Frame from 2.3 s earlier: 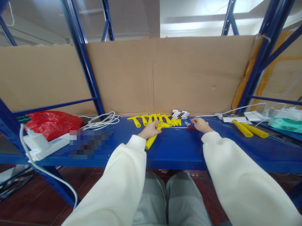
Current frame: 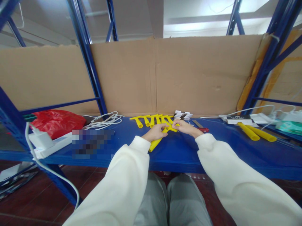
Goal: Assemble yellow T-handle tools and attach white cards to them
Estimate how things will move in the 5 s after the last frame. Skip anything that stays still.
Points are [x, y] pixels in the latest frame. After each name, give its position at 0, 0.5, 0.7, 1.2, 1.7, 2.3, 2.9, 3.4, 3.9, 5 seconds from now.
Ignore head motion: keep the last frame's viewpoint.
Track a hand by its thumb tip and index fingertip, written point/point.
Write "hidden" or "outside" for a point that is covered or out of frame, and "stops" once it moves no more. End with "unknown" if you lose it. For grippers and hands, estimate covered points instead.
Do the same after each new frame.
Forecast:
left hand: [167, 134]/[169, 128] [167, 134]/[170, 128] [167, 134]/[170, 128] [167, 131]/[173, 126] [169, 133]/[173, 123] [172, 128]/[170, 118] [170, 128]/[167, 118] [170, 129]/[168, 120] [169, 129]/[166, 123] [171, 129]/[172, 123]
right hand: [172, 127]/[174, 127] [173, 128]/[173, 128] [172, 127]/[173, 124] [172, 125]/[173, 122] [171, 121]/[174, 122] [181, 113]/[177, 114] [195, 125]/[192, 127] unknown

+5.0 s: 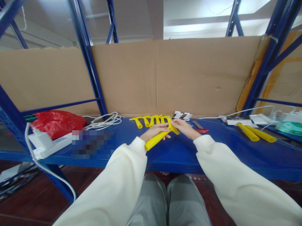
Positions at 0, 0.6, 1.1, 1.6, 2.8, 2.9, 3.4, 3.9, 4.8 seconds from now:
red-handled screwdriver: [197, 131] [197, 131] [197, 131] [197, 131] [192, 130] [192, 130] [195, 124] [191, 124] [191, 124]
left hand: [171, 130]/[172, 123] [172, 130]/[172, 124] [171, 131]/[173, 124] [170, 127]/[171, 121] [164, 125]/[161, 118] [164, 126]/[160, 119] [165, 126]/[161, 119] stops
right hand: [169, 122]/[171, 125] [170, 122]/[172, 124] [171, 123]/[173, 125] [175, 116]/[175, 120] [189, 132]/[192, 132] [190, 133]/[193, 132] [196, 127]/[198, 125] [191, 126]/[195, 124] [191, 125]/[194, 124]

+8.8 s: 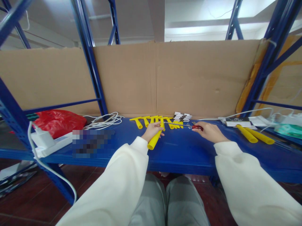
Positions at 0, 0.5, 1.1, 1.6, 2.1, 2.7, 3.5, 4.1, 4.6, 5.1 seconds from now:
red-handled screwdriver: [189, 126] [188, 127] [188, 128] [188, 128] [188, 128] [187, 128] [188, 128] [188, 128] [189, 128] [194, 130]
left hand: [164, 129]/[162, 121] [164, 129]/[161, 121] [164, 129]/[161, 121] [164, 129]/[160, 120] [164, 128]/[160, 121] [166, 128]/[160, 120] [165, 129]/[160, 120] [164, 129]/[161, 121] [163, 125]/[161, 118] [162, 122]/[158, 115]
right hand: [193, 127]/[194, 127] [192, 128]/[193, 129] [191, 130]/[193, 130] [191, 130]/[193, 128] [191, 131]/[193, 130] [191, 131]/[193, 131] [190, 130]/[193, 133] [191, 130]/[193, 131] [190, 128]/[189, 130] [193, 129]/[194, 132]

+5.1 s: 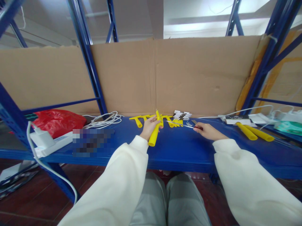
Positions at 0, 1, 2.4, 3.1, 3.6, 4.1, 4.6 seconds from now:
yellow T-handle tool: [155, 131] [162, 130] [163, 130] [163, 130] [163, 130] [163, 131] [162, 126]
white and black card: hidden hidden [181, 113] [185, 104] [185, 107] [185, 110] [179, 116]
left hand: [161, 121]/[158, 114] [164, 125]/[167, 120] [152, 123]/[156, 120] [152, 122]/[156, 120] [153, 115]/[154, 112] [167, 127]/[161, 131] [164, 124]/[162, 124]
right hand: [193, 127]/[194, 130] [197, 131]/[196, 130] [182, 112]/[186, 112] [190, 105]/[193, 105] [189, 111]/[192, 111] [190, 113]/[191, 113] [185, 115]/[187, 115]

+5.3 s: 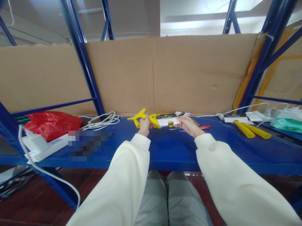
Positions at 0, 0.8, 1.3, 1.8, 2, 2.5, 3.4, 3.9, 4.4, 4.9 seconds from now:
yellow T-handle tool: [147, 117] [161, 123] [166, 130] [175, 132] [176, 133] [174, 133] [211, 115] [229, 122] [242, 128] [245, 128]
white and black card: [168, 121] [163, 123] [163, 121] [166, 120] [166, 121] [161, 121] [192, 104] [212, 113] [227, 119] [230, 119]
left hand: [148, 114]/[149, 115] [162, 114]/[164, 115] [157, 110]/[161, 111] [159, 111]/[163, 117] [166, 122]/[163, 120] [161, 119]/[158, 119] [160, 119]/[157, 115] [165, 123]/[161, 120] [166, 124]/[163, 121] [162, 126]/[161, 124]
right hand: [173, 119]/[175, 117] [168, 118]/[173, 121] [170, 118]/[173, 121] [172, 116]/[175, 119] [172, 117]/[175, 119] [165, 129]/[166, 122] [197, 110]/[194, 108] unknown

